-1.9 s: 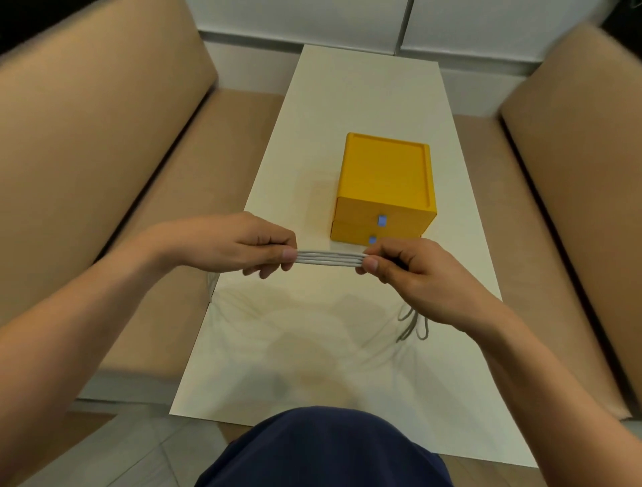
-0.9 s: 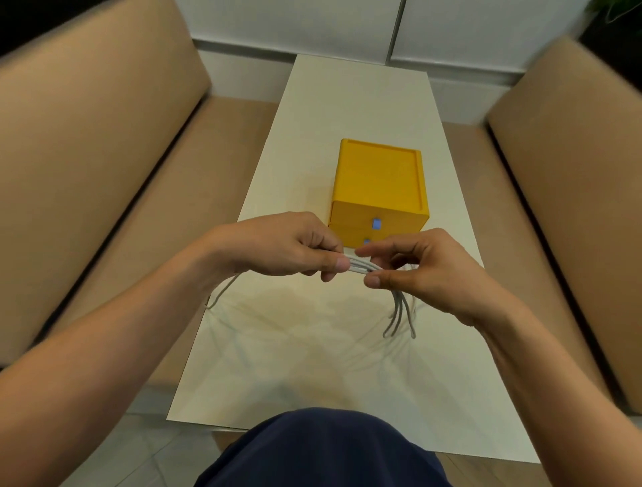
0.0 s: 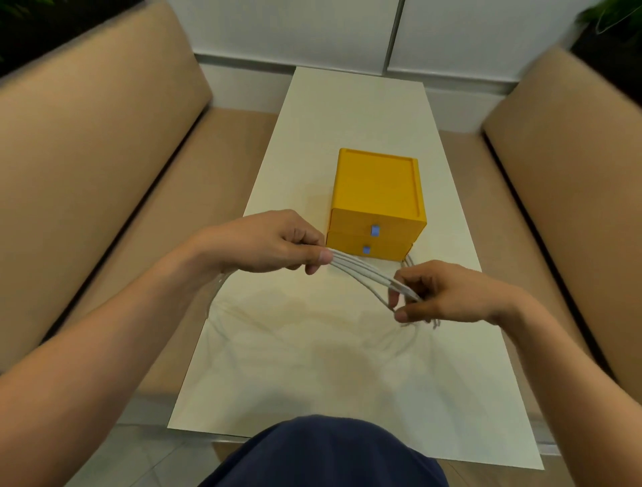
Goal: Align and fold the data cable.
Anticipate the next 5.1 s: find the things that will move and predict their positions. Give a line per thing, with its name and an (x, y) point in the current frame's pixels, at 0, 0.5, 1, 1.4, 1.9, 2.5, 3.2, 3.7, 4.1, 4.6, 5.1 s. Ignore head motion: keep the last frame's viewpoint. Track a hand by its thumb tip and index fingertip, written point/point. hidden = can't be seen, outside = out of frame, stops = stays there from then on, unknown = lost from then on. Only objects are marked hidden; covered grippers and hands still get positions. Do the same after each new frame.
white data cable bundle: (356, 265) (357, 249) (345, 265) (340, 263) (344, 259) (347, 259) (341, 268) (350, 267) (356, 275) (357, 272) (354, 261)
left hand: (333, 254)/(306, 274) (338, 242)/(317, 264) (336, 262)/(314, 281) (334, 259)/(318, 281) (332, 253)/(318, 271) (337, 252)/(318, 274) (328, 267)/(312, 292) (348, 268)/(344, 287) (343, 271)/(326, 291) (343, 268)/(324, 288) (334, 260)/(321, 280)
right hand: (395, 314)/(394, 304) (429, 283)/(416, 290) (352, 269)/(341, 257) (352, 266)/(352, 277) (360, 260)/(363, 280) (364, 260)/(377, 283) (360, 257)/(372, 279) (356, 261)/(366, 282) (371, 285)/(371, 283) (370, 284)/(377, 276) (376, 261)/(376, 279)

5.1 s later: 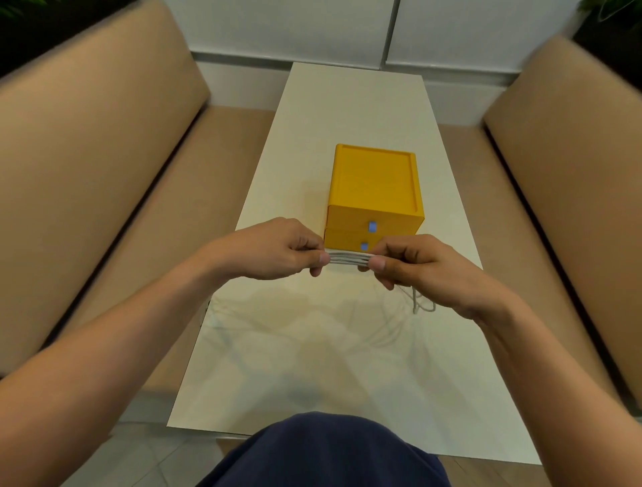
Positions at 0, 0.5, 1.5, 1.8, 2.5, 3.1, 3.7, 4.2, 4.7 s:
white data cable bundle: (348, 258) (354, 265) (348, 271) (359, 262) (375, 258) (357, 275) (358, 269) (360, 257) (363, 261)
left hand: (328, 257)/(315, 277) (340, 258)/(314, 283) (333, 268)/(324, 285) (363, 262)/(347, 280) (354, 254)/(344, 273) (349, 265)/(339, 280) (347, 259)/(337, 274) (346, 249)/(337, 267) (351, 251)/(337, 271)
right hand: (369, 257)/(370, 276) (372, 257)/(396, 287) (368, 261)/(388, 290) (359, 261)/(375, 288) (419, 273)/(419, 229) (367, 275)/(363, 288) (365, 275)/(369, 281) (373, 263)/(377, 275) (390, 224)/(407, 264)

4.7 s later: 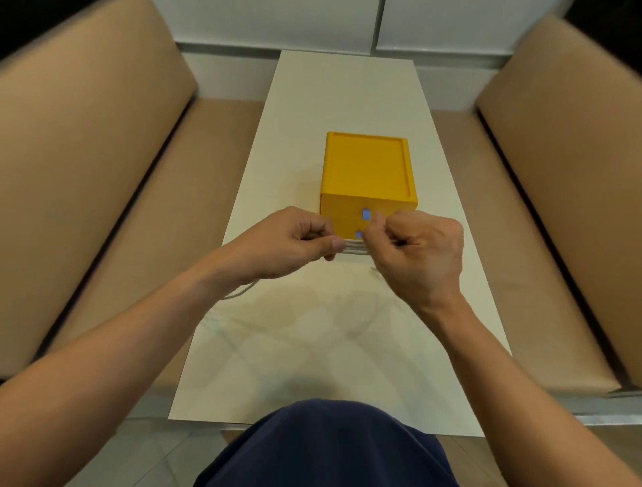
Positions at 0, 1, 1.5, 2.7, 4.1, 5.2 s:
white data cable bundle: (355, 247) (360, 245) (363, 237) (374, 245) (359, 237) (364, 233)
left hand: (343, 237)/(330, 258) (337, 241)/(327, 261) (329, 232)/(320, 251) (359, 245)/(355, 260) (339, 232)/(330, 249) (346, 218)/(341, 243)
right hand: (381, 209)/(400, 247) (378, 209)/(402, 255) (405, 243)/(406, 249) (401, 241)/(386, 237) (380, 241)/(379, 243) (393, 227)/(386, 253)

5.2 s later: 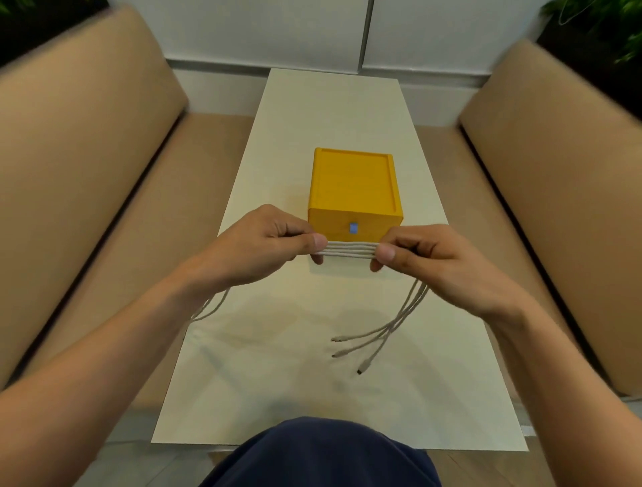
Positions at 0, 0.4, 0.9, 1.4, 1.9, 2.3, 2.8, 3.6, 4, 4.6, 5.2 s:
white data cable bundle: (349, 249) (342, 255) (332, 242) (365, 243) (365, 243) (366, 274) (350, 262) (349, 263) (352, 247) (344, 243) (320, 274)
left hand: (331, 235)/(327, 259) (326, 252)/(314, 275) (309, 242)/(308, 258) (360, 250)/(355, 269) (350, 237)/(337, 269) (357, 277)/(332, 303) (340, 263)/(324, 288) (332, 254)/(321, 276) (333, 241)/(333, 261) (323, 237)/(322, 257) (348, 255)/(344, 273)
right hand: (376, 244)/(371, 268) (364, 252)/(386, 275) (361, 247)/(360, 248) (370, 243)/(381, 254) (390, 237)/(379, 268) (400, 211)/(418, 258) (377, 227)/(388, 269) (375, 268)/(371, 280) (374, 241)/(374, 260) (368, 234)/(374, 256) (356, 249)/(359, 268)

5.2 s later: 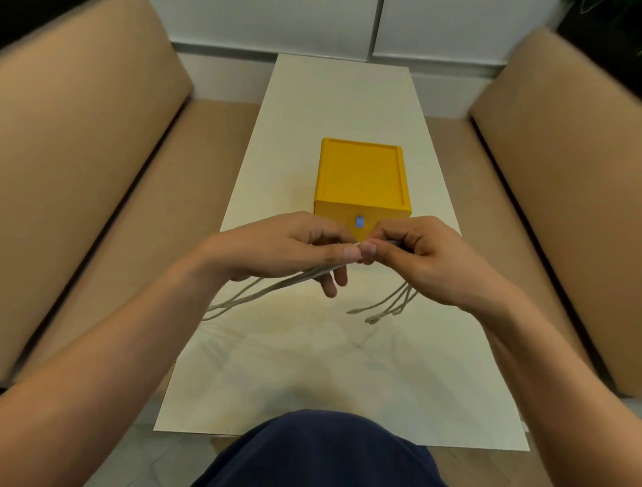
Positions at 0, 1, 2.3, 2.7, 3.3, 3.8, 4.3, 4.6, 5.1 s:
white data cable bundle: (326, 269) (358, 249) (358, 259) (355, 244) (357, 245) (359, 261) (361, 263) (358, 255) (357, 254)
left hand: (355, 251)/(350, 269) (349, 251)/(337, 270) (339, 257)/(328, 277) (337, 247)/(326, 266) (350, 245)/(348, 263) (345, 253)/(338, 271) (346, 256)/(337, 273) (339, 248)/(330, 266) (334, 243)/(325, 264)
right hand: (364, 245)/(366, 265) (371, 259)/(388, 261) (376, 255)/(384, 275) (384, 236)/(387, 260) (367, 239)/(373, 262) (380, 274)/(373, 263) (374, 281)/(379, 271) (382, 277)/(386, 272) (391, 256)/(385, 278)

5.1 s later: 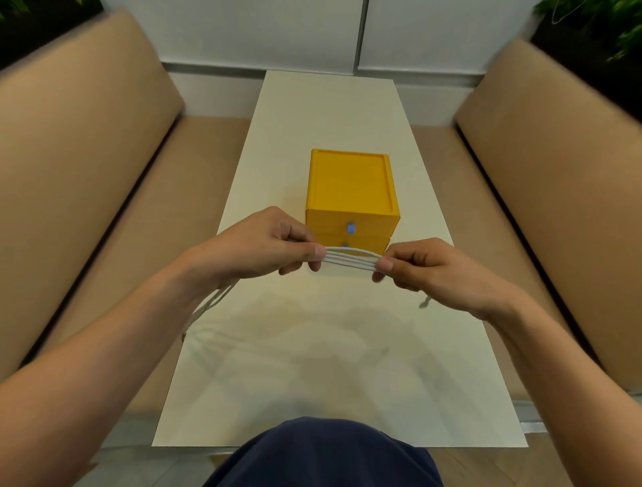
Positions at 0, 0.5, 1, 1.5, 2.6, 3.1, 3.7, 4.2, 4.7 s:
white data cable bundle: (347, 258) (347, 266) (347, 257) (347, 267) (357, 278) (353, 272) (338, 264) (342, 271) (327, 264)
left hand: (324, 248)/(317, 269) (324, 253)/(318, 271) (333, 263)/(324, 283) (322, 273)/(314, 293) (347, 274)/(337, 292) (341, 267)/(333, 283) (327, 258)/(321, 275) (329, 268)/(323, 286) (316, 261)/(311, 278)
right hand: (379, 258)/(375, 280) (383, 264)/(380, 283) (375, 237)/(374, 257) (383, 248)/(383, 270) (377, 282)/(374, 280) (389, 291)/(379, 277) (359, 275)/(345, 251) (386, 269)/(367, 258) (451, 271)/(396, 253)

